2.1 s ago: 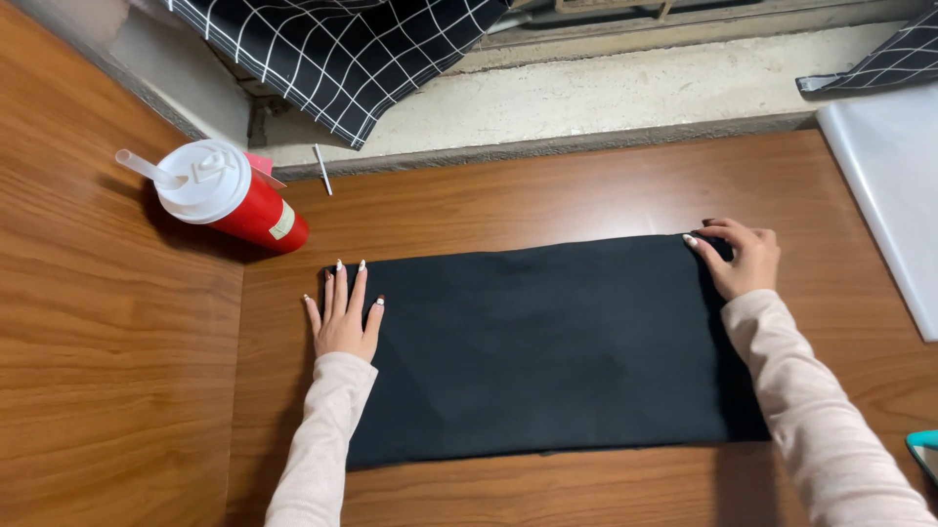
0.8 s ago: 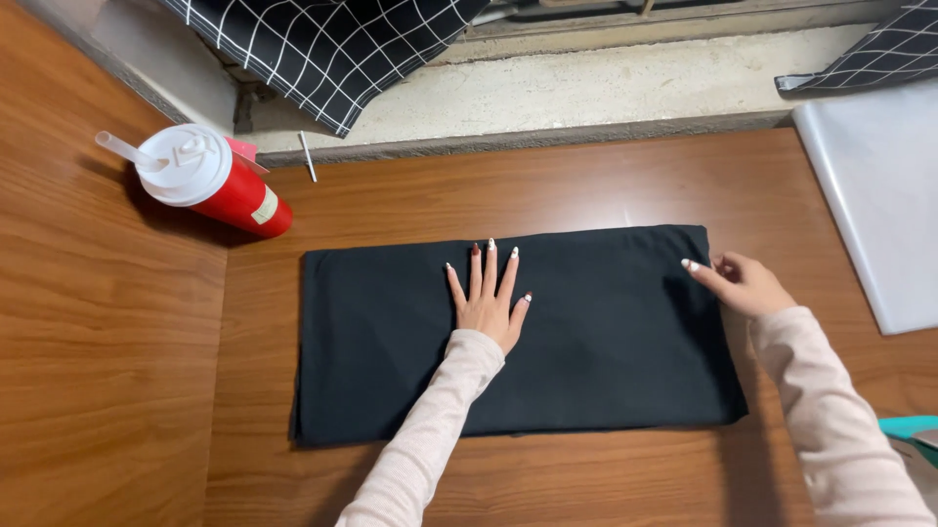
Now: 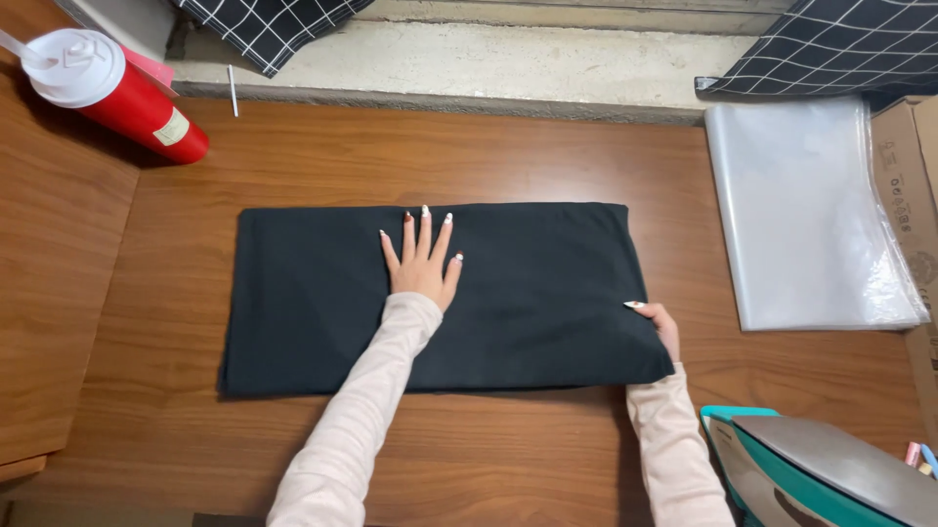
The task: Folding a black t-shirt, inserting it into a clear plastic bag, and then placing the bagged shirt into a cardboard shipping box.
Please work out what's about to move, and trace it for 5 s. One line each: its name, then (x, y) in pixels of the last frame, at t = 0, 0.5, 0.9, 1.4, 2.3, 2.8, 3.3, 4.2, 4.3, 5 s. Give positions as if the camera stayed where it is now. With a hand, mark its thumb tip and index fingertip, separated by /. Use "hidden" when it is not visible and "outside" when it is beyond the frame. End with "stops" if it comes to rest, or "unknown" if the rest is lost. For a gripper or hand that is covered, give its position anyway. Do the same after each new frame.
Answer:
black t-shirt: (443, 299) (463, 307) (432, 296) (398, 299) (410, 302) (401, 300) (407, 303) (396, 304) stops
left hand: (460, 258)/(450, 219) (441, 229)/(450, 214) (271, 248)/(316, 249) (273, 258)/(314, 264) (322, 263)/(325, 275) (317, 284)/(316, 295) (311, 279)/(308, 291) (285, 366)/(274, 382) (280, 367)/(277, 385) (291, 316)/(287, 327)
right hand: (624, 310)/(622, 282) (577, 260)/(592, 183) (372, 297)/(383, 245) (318, 316)/(330, 264) (478, 192)/(478, 183) (454, 200)/(458, 202) (454, 210)/(467, 207) (467, 209)/(465, 197) (467, 207)/(465, 197) (324, 401)/(311, 368)

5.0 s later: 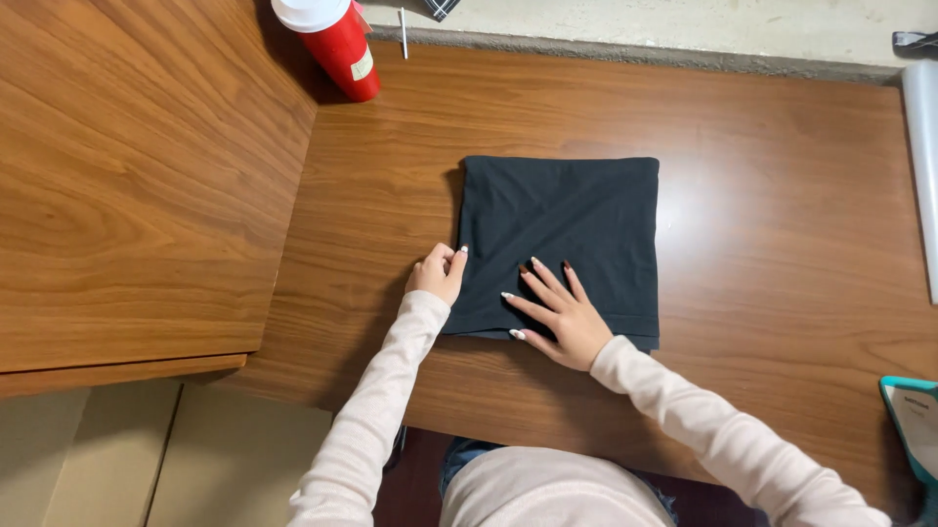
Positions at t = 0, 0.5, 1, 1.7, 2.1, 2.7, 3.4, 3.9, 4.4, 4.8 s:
left hand: (463, 253)/(453, 265) (448, 246)/(444, 255) (454, 230)/(450, 237) (604, 154)/(604, 153) (651, 159)/(645, 165) (655, 177)/(648, 175) (539, 183)/(526, 138) (502, 196)/(481, 159) (542, 229)/(516, 187) (531, 230)/(514, 187)
right hand: (515, 331)/(505, 298) (518, 335)/(505, 308) (576, 342)/(560, 320) (650, 343)/(666, 336) (654, 338)/(667, 341) (654, 342)/(665, 351) (678, 220)/(677, 195) (624, 185)/(653, 155) (612, 281)/(622, 239) (758, 256)/(800, 219)

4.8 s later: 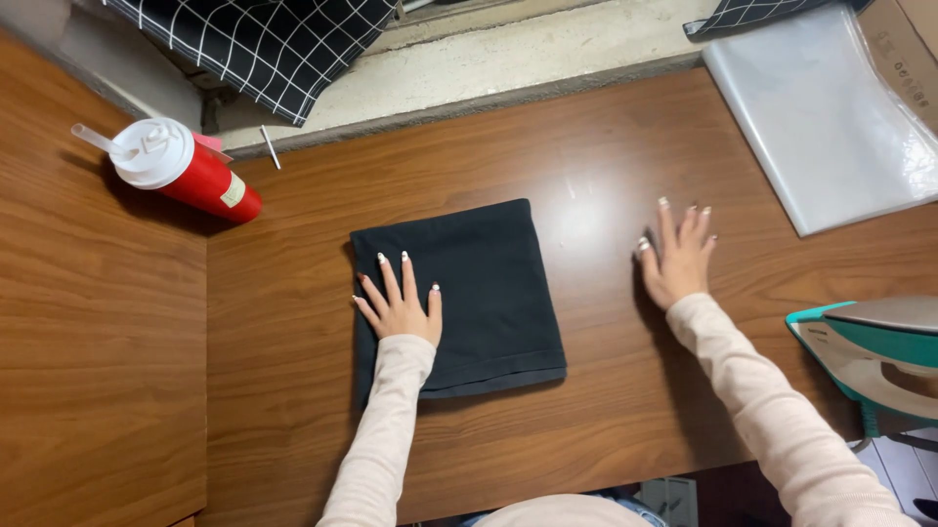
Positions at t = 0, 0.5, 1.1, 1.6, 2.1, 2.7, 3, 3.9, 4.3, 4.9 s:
black t-shirt: (457, 303) (404, 297) (391, 300) stops
clear plastic bag: hidden hidden hidden hidden hidden hidden hidden (841, 96) (727, 132) (697, 167)
teal and white clothes iron: (876, 359) (876, 359) (876, 359) outside outside outside stops
left hand: (436, 292)/(406, 258) (387, 274)/(351, 257) (603, 298)/(601, 259) (605, 299)/(602, 259) (604, 296)/(603, 258) (629, 274)/(625, 235) (650, 249)/(641, 213) (670, 209)/(667, 181) (615, 150)/(632, 170) (633, 174)/(630, 152)
right hand: (643, 247)/(662, 205) (722, 237)/(740, 207) (858, 422)/(856, 469) (937, 401)/outside outside outside (863, 193)/(893, 166) (837, 183)/(867, 160) (758, 225)/(753, 243) (754, 172)/(752, 138)

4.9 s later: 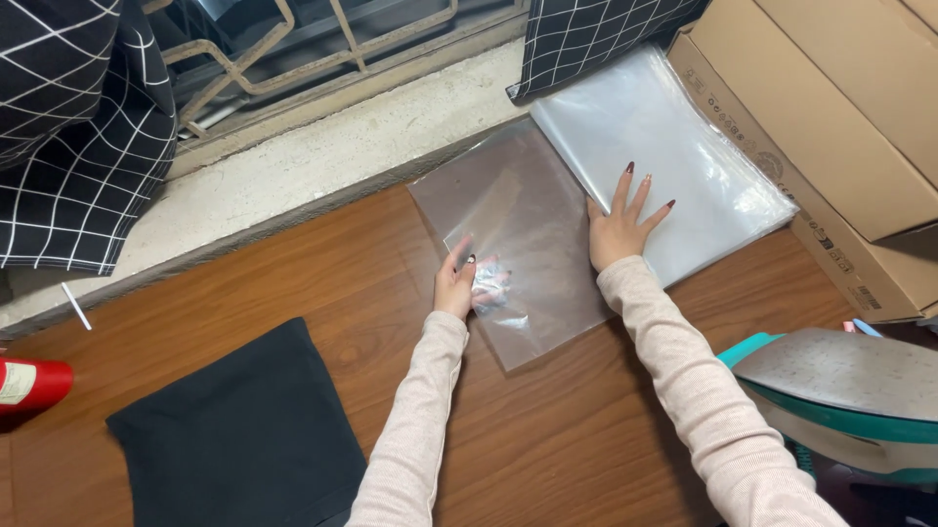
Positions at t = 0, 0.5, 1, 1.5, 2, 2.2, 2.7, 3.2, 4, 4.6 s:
clear plastic bag: (535, 242) (504, 255) (406, 307) (415, 317) (565, 242) (512, 259) (421, 296) (435, 313) (487, 273) (484, 276)
left hand: (472, 262)/(468, 236) (393, 291)/(391, 256) (241, 363)/(240, 326) (252, 370)/(253, 331) (296, 274)/(305, 256) (393, 340)/(412, 341) (348, 411)/(333, 391) (370, 438)/(364, 412) (485, 356)/(473, 348) (556, 389)/(552, 404)
right hand: (599, 229)/(590, 195) (622, 225)/(615, 199) (594, 227)/(579, 201) (555, 261)/(559, 255) (633, 341)/(640, 337) (547, 372)/(556, 365) (440, 409)/(453, 396) (581, 408)/(589, 380) (566, 413)/(557, 410) (557, 401)/(547, 414)

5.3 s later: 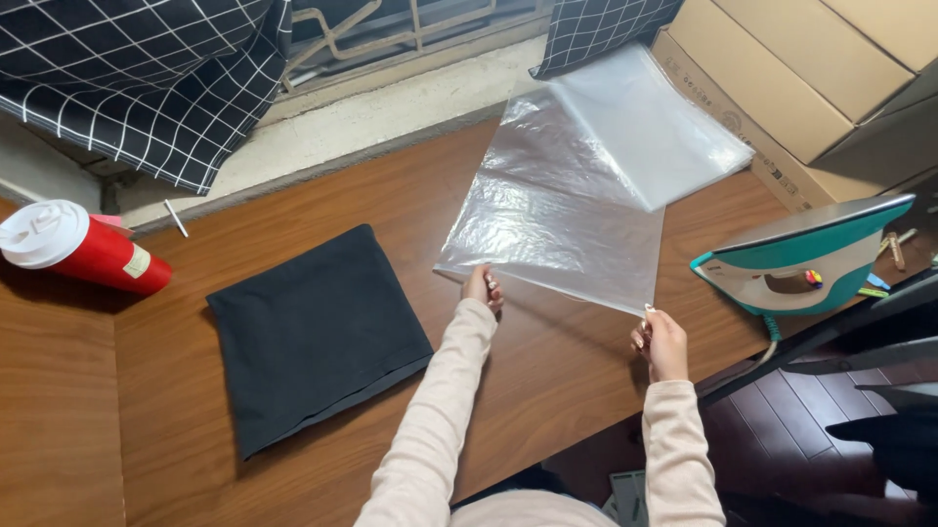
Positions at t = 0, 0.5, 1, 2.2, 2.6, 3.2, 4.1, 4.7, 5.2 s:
black t-shirt: (317, 337) (317, 337) (317, 337) (317, 337) (317, 337) (321, 328) (393, 323) (437, 346) (444, 345)
clear plastic bag: (564, 205) (586, 203) (585, 203) (586, 211) (576, 214) (544, 203) (532, 190) (556, 199) (563, 202)
left hand: (491, 265)/(490, 278) (483, 250)/(489, 266) (483, 271)/(487, 282) (502, 266)/(495, 276) (494, 262)/(488, 272) (334, 295)/(305, 272) (426, 304)/(421, 273) (425, 287)/(424, 267) (425, 265)/(412, 257)
right hand: (649, 311)/(643, 325) (670, 314)/(663, 329) (669, 331)/(661, 343) (575, 321)/(588, 278) (542, 315)/(532, 275) (508, 290)/(486, 262) (473, 245)/(467, 219) (468, 269)/(463, 228) (457, 235)/(453, 227)

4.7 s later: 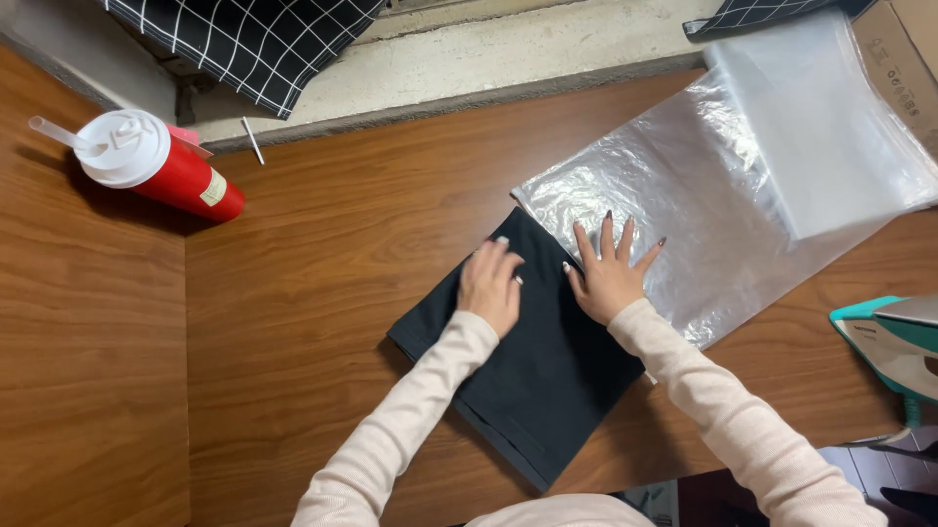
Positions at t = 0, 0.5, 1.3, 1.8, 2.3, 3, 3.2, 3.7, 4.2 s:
black t-shirt: (520, 351) (526, 348) (547, 320) (558, 315) (572, 326) (525, 306) (449, 328) (450, 328) (541, 258)
clear plastic bag: (696, 212) (701, 214) (713, 210) (701, 224) (701, 224) (693, 234) (621, 244) (568, 251) (579, 240)
left hand: (517, 281)/(521, 259) (519, 254)/(505, 240) (506, 229)/(492, 237) (470, 263)/(465, 267) (460, 269)/(498, 320) (483, 310)/(481, 298) (403, 337)/(407, 324) (405, 352)/(408, 335) (502, 277)/(510, 276)
right hand: (569, 270)/(575, 223) (562, 225)/(558, 215) (558, 262)/(550, 230) (452, 335)/(509, 257) (500, 263)/(508, 258) (588, 293)/(578, 254) (517, 314)/(504, 277) (485, 331)/(464, 291) (492, 306)/(466, 264)

